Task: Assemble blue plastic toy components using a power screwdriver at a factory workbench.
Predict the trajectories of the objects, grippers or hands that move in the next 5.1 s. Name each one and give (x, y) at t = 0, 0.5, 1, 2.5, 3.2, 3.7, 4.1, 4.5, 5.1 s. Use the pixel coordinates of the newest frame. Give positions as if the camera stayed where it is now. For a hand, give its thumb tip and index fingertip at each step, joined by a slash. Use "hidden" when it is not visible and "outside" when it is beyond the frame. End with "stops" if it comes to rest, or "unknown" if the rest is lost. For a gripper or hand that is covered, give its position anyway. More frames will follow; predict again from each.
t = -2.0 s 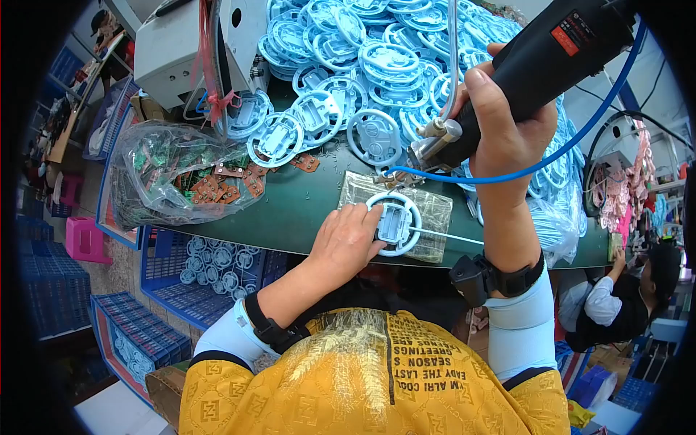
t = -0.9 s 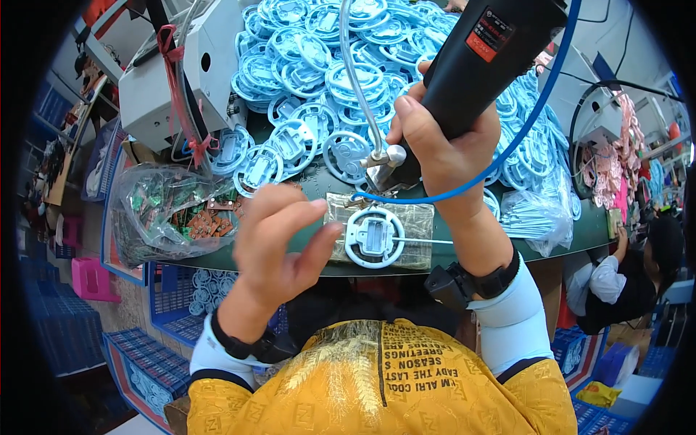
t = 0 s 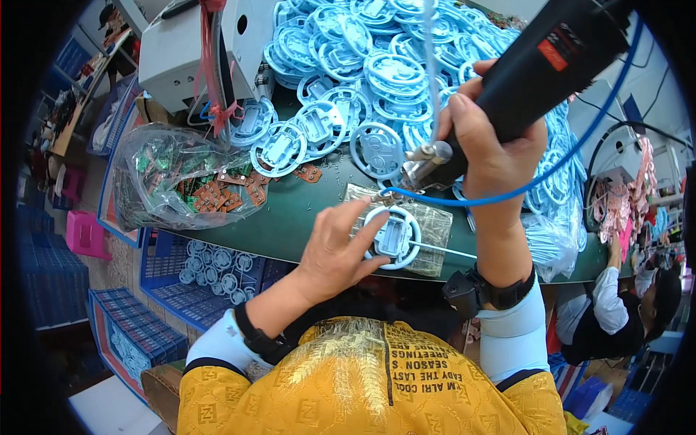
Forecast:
black power screwdriver: (520, 89) (521, 115) (614, 140) (568, 102) (601, 52) (578, 114) (557, 120) (543, 111) (539, 112)
left hand: (381, 255)/(383, 214) (384, 261)/(391, 222) (377, 258)/(394, 232) (391, 221)/(390, 192) (615, 110)/(620, 22) (394, 215)/(389, 199) (389, 255)/(391, 213) (390, 267)/(397, 215) (388, 266)/(397, 215)
right hand: (454, 102)/(474, 67) (464, 110)/(483, 84) (606, 112)/(608, 84) (526, 88)/(533, 59) (473, 92)/(518, 67) (561, 89)/(557, 53) (527, 108)/(534, 71) (504, 105)/(512, 67) (492, 105)/(508, 69)

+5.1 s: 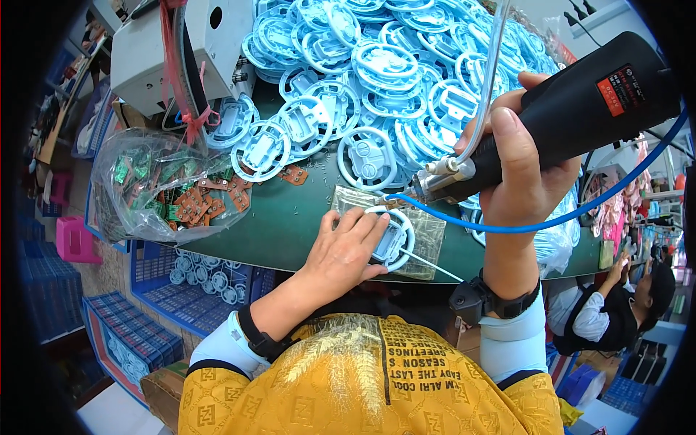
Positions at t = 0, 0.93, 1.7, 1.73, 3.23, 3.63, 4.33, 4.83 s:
black power screwdriver: (552, 125) (601, 146) (542, 121) (539, 117) (611, 117) (566, 105) (601, 111) hidden
blue toy wheel with stick: (387, 238) (372, 261) (378, 253) stops
left hand: (378, 271)/(386, 218) (351, 266)/(366, 259) (375, 235)/(388, 205) (385, 223)/(398, 197) unknown
right hand: (499, 114)/(517, 70) (574, 133)/(584, 97) (500, 128)/(527, 86) (493, 128)/(523, 88) (533, 106)/(562, 78) (511, 109)/(537, 71) (539, 86)/(560, 64) (510, 100)/(557, 82)

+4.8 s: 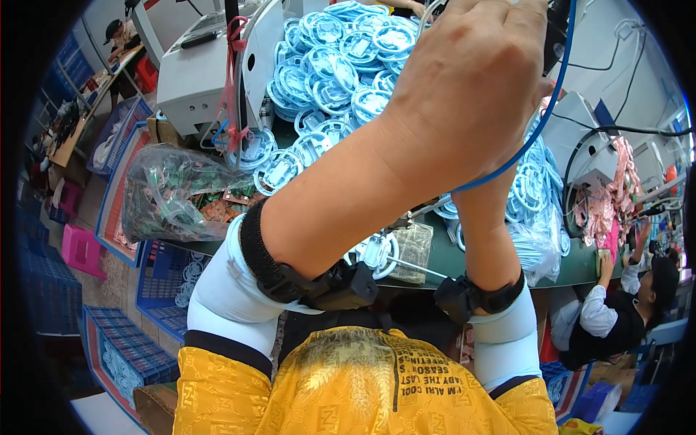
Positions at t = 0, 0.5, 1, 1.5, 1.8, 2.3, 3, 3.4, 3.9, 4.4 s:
black power screwdriver: (552, 43) (514, 115) (479, 125) (470, 128) (471, 128) (462, 128) (462, 122) stops
left hand: (536, 84)/outside (382, 230)/(379, 216) (373, 282)/(373, 233) (372, 283)/(375, 235) (372, 282)/(375, 235) (372, 282)/(374, 233) (372, 280)/(373, 230) (392, 218)/(372, 163) (404, 213)/(402, 190) (407, 214)/(400, 190)
right hand: (444, 108)/(477, 92) (510, 86)/(514, 68) (446, 120)/(461, 89) (435, 130)/(451, 101) (424, 137)/(444, 102) (419, 132)/(437, 107) (421, 120)/(445, 87) (419, 124)/(444, 94) (413, 128)/(439, 96) (412, 130)/(438, 97)

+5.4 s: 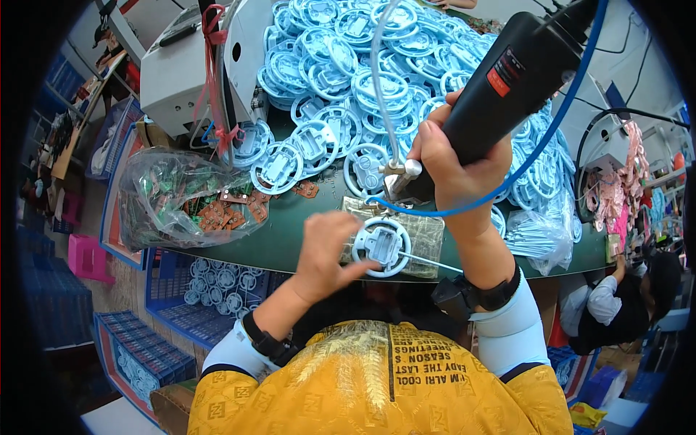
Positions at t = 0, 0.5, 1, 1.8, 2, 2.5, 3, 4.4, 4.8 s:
black power screwdriver: (481, 117) (466, 98) (506, 111) (512, 129) (508, 124) (516, 110) (533, 91) (534, 120) (529, 120)
blue toy wheel with stick: (382, 247) (381, 248) (383, 247) (381, 272) (383, 269) (383, 246) (383, 246) (388, 241) (377, 257)
left hand: (374, 264)/(363, 217) (376, 284)/(384, 245) (377, 280)/(381, 233) (367, 285)/(382, 281) (367, 281)/(383, 277) (373, 225)/(377, 195) (516, 108)/(515, 9) (373, 268)/(374, 233) (367, 271)/(360, 255)
right hand: (421, 128)/(445, 94) (419, 119)/(441, 75) (465, 100)/(485, 60) (487, 114)/(498, 77) (483, 113)/(494, 76) (461, 118)/(482, 88) (446, 118)/(481, 86) (486, 113)/(500, 86) (488, 108)/(503, 84)

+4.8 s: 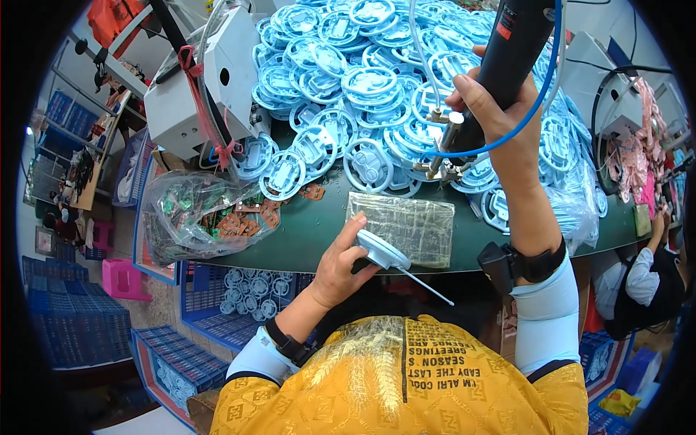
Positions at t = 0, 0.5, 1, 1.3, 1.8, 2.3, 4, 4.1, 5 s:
black power screwdriver: (497, 82) (514, 71) stops
blue toy wheel with stick: (382, 250) (383, 236) (391, 245) (390, 245) (383, 250) (382, 259) (390, 230) stops
left hand: (378, 265)/(364, 249) (381, 252)/(364, 232) (387, 242)/(394, 226) (387, 243)/(389, 233) (378, 231)/(384, 222) (385, 234)/(386, 229) (402, 260)/(385, 203) (401, 259)/(385, 203) (387, 254)/(378, 216)
right hand: (457, 81)/(473, 53) (402, 250)/(410, 228) (406, 256)/(412, 247) (406, 255)/(410, 246) (400, 243)/(400, 236) (398, 237)/(400, 237) (416, 205)/(416, 204) (423, 201)/(423, 200) (416, 261)/(425, 251)

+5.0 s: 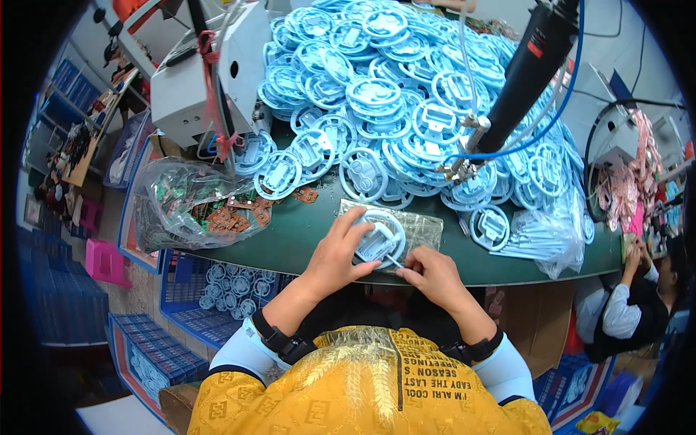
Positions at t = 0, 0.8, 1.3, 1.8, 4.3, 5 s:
blue toy wheel with stick: (377, 238) (393, 252) (394, 255) (410, 206) (357, 178) (405, 11)
left hand: (374, 262)/(369, 223) (385, 269)/(378, 234) (383, 260)/(387, 230) (399, 269)/(404, 252) (337, 225)/(340, 221) (400, 22)/(401, 28)
right hand: (403, 271)/(412, 262) (412, 280)/(418, 270) (416, 277)/(421, 263) (420, 244)/(423, 236) (643, 284)/(655, 229) (465, 275)/(474, 261)

